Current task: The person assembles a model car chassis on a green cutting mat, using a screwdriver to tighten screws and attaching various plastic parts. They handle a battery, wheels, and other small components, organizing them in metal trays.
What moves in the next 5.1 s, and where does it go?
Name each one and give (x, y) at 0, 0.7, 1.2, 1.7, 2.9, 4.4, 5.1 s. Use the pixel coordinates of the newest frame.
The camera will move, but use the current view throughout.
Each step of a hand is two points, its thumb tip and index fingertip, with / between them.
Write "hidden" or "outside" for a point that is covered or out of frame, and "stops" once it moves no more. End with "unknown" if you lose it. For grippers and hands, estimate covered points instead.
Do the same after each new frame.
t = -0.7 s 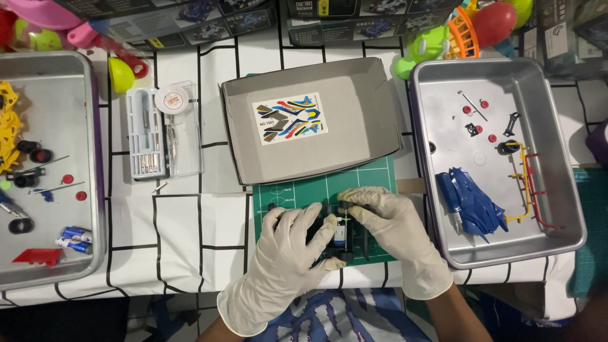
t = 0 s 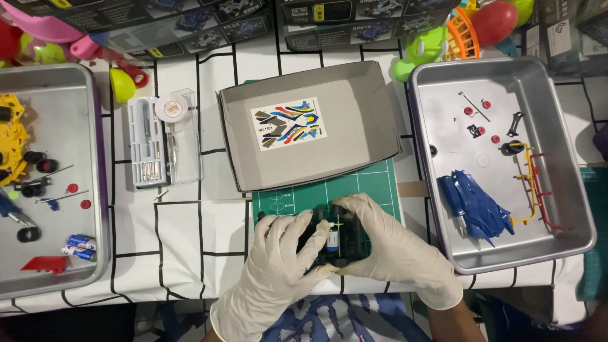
black model car chassis: (328, 239) (326, 240) (327, 241) (323, 242) (320, 227) (346, 219) (344, 238)
black wheel with tire: (513, 148) (513, 148) (513, 148) (513, 148) (513, 148) (566, 175) (532, 200)
left hand: (343, 259)/(322, 224) (338, 269)/(323, 229) (340, 269)/(326, 229) (334, 274)/(322, 232) (359, 302)/(325, 252) (442, 296)/(429, 264) (466, 98)/(473, 94)
right hand: (330, 273)/(330, 212) (332, 276)/(336, 210) (335, 276)/(334, 214) (324, 278)/(328, 208) (345, 288)/(379, 206) (549, 183)/(557, 176) (512, 211)/(524, 196)

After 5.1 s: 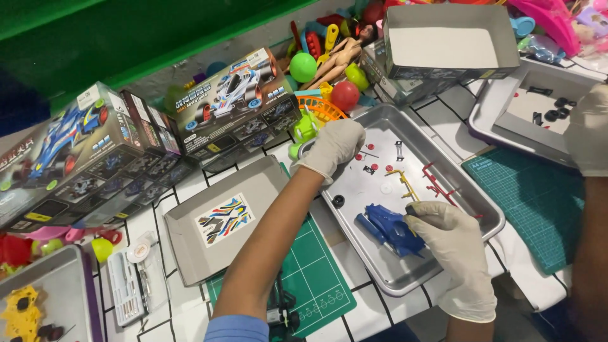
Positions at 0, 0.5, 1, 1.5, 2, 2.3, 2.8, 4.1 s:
black wheel with tire: (412, 210) (417, 209) (405, 179) (372, 148) (366, 150) (377, 151) (342, 289) (307, 299)
thin metal axle rod: (369, 154) (361, 139) (297, 258) (287, 299) (293, 295) (288, 279) (314, 322) (308, 320)
left hand: (358, 149)/(362, 144) (346, 146)/(358, 139) (273, 270)/(290, 276) (263, 310)/(277, 317) (273, 310)/(287, 315) (274, 302)/(288, 293) (293, 334)/(303, 327) (309, 334)/(303, 331)
right hand: (405, 224)/(412, 208) (406, 217)/(414, 208) (410, 188)/(387, 177) (374, 155)/(357, 157) (364, 159)/(357, 162) (373, 160)/(368, 160) (337, 295)/(337, 282) (314, 303)/(312, 295)

